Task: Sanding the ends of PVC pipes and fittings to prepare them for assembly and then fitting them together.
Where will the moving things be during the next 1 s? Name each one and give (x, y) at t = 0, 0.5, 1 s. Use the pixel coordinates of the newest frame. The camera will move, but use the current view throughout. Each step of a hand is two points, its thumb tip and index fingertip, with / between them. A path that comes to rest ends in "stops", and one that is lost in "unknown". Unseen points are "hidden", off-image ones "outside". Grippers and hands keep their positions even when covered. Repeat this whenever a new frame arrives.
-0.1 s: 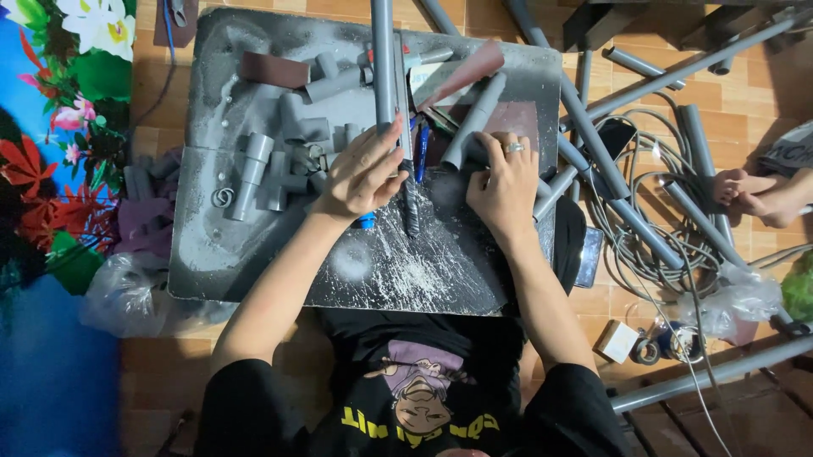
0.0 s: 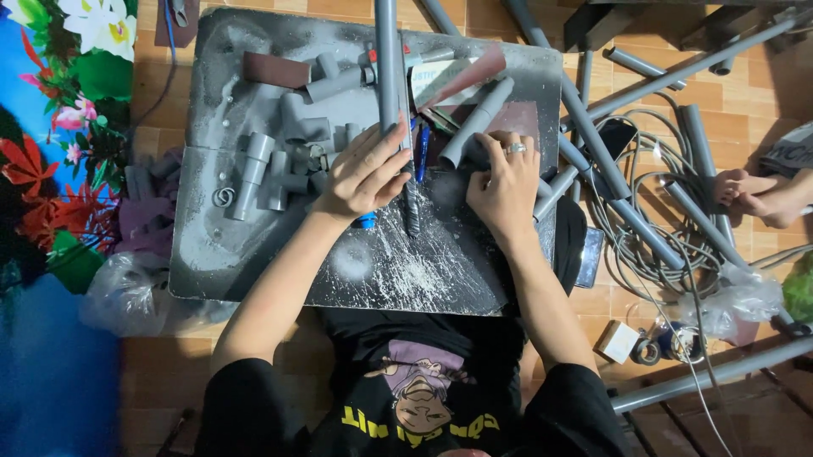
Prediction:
long gray PVC pipe: (387, 66) (467, 128) (438, 153)
left hand: (412, 173)/(415, 148) (403, 162)/(433, 159) (404, 145)/(427, 144)
right hand: (491, 174)/(478, 136) (480, 158)/(554, 127) (504, 170)/(523, 151)

